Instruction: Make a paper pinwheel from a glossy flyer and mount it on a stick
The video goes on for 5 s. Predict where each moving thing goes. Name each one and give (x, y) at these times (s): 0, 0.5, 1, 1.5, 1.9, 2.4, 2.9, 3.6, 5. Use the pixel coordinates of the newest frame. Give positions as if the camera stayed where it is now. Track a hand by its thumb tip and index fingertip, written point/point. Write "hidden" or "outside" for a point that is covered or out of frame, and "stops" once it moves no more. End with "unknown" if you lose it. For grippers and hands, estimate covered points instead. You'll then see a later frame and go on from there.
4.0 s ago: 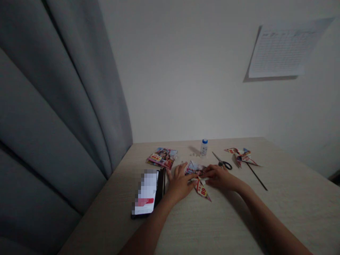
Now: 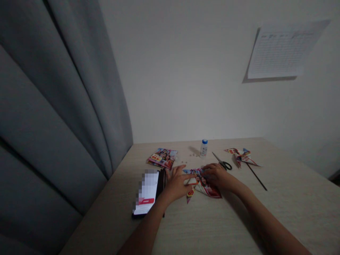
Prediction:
left hand: (190, 188)/(196, 177) (188, 178)/(192, 171) (190, 178)/(192, 171) (190, 176)/(189, 169) (190, 177)/(189, 169) (190, 177)/(189, 169) (191, 178)/(191, 170) (192, 178)/(191, 170) (193, 180)/(195, 177)
right hand: (208, 179)/(201, 176) (209, 179)/(205, 177) (205, 182)/(202, 180) (205, 183)/(203, 181) (204, 183)/(201, 180) (209, 166)/(205, 164) (207, 162)/(204, 154) (205, 161)/(203, 157) (214, 161)/(204, 151)

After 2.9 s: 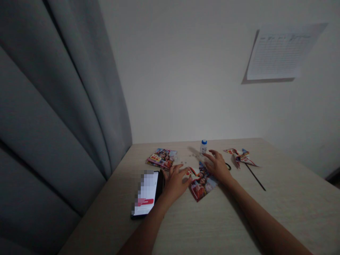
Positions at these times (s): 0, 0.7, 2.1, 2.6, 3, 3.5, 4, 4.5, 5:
glue bottle with blue cap: (203, 148) (203, 148) (208, 150) (215, 150) (209, 158) (205, 164) (202, 165) (202, 165) (204, 162)
left hand: (191, 179)/(191, 170) (191, 179)/(191, 170) (193, 181)/(194, 177) stops
right hand: (207, 162)/(203, 154) (205, 162)/(202, 157) (214, 161)/(204, 152) (215, 158)/(212, 146) (207, 160)/(209, 161) (203, 164)/(204, 165) (200, 168)/(203, 168) (200, 171)/(203, 169) (202, 167)/(203, 164)

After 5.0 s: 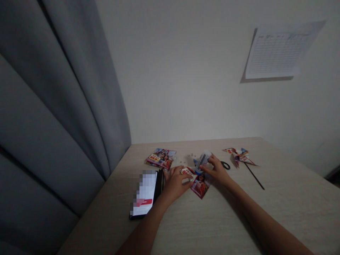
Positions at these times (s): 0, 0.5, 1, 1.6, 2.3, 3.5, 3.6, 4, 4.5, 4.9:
glue bottle with blue cap: (203, 161) (207, 157) (210, 155) (207, 158) (208, 155) (203, 152) stops
right hand: (201, 166)/(202, 164) (204, 160)/(207, 152) (209, 162)/(205, 152) (206, 162)/(205, 153) (206, 156)/(208, 159) (206, 163)/(206, 157) (206, 166)/(205, 160) (204, 185)/(201, 182) (205, 191)/(201, 184) (204, 186)/(201, 184)

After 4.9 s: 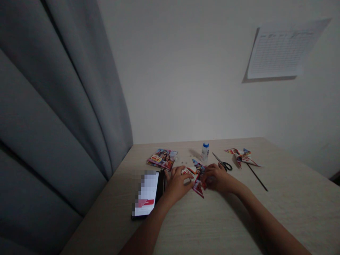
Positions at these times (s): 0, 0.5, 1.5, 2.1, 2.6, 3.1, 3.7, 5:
left hand: (193, 184)/(194, 179) (193, 180)/(194, 179) (193, 181)/(197, 173) stops
right hand: (206, 187)/(203, 184) (204, 180)/(202, 181) (202, 177)/(201, 177) (202, 176)/(200, 177) (202, 177)/(200, 177) stops

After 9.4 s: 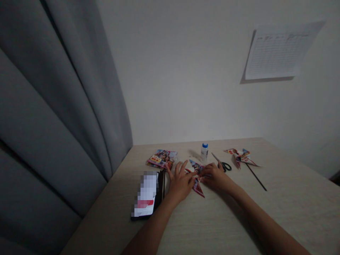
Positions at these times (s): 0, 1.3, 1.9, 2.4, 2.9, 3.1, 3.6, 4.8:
left hand: (195, 178)/(197, 173) (195, 179)/(198, 175) (195, 179)/(195, 173) (197, 182)/(199, 176) (196, 182)/(198, 177) (196, 182)/(198, 176) (195, 182)/(196, 174) (189, 180)/(192, 169)
right hand: (202, 180)/(199, 178) (202, 180)/(199, 178) (202, 180)/(199, 179) (202, 180)/(198, 179) (202, 180)/(199, 179) (202, 181)/(199, 179) (202, 180)/(199, 179) (205, 181)/(201, 171)

